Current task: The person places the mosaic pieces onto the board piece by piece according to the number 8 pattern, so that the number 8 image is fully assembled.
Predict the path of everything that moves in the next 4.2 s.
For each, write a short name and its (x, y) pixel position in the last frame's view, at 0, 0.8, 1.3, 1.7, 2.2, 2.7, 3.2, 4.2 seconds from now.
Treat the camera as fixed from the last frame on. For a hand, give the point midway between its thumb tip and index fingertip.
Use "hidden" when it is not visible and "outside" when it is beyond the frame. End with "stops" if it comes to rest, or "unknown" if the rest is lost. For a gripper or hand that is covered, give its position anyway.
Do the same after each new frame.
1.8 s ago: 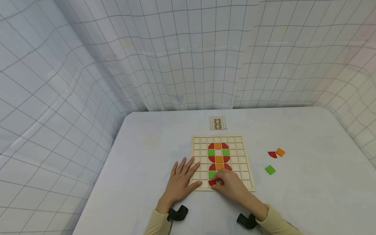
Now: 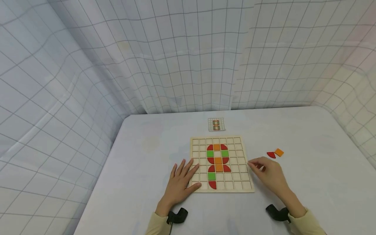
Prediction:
orange square tile: (279, 152) (279, 152) (283, 155) (284, 160) (244, 170) (223, 184) stops
right hand: (242, 165) (275, 153) (278, 157) (277, 161) (239, 173) (216, 186) (214, 186) (234, 174)

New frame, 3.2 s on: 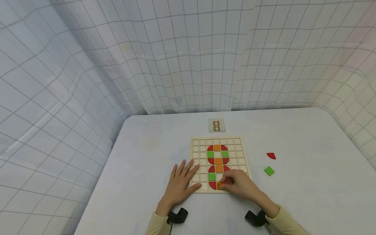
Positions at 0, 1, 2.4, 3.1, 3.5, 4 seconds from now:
green square tile: (269, 171) (269, 171) (239, 174) (228, 177) stops
right hand: (214, 186) (234, 174) (235, 175) (223, 176) (237, 160) (264, 154)

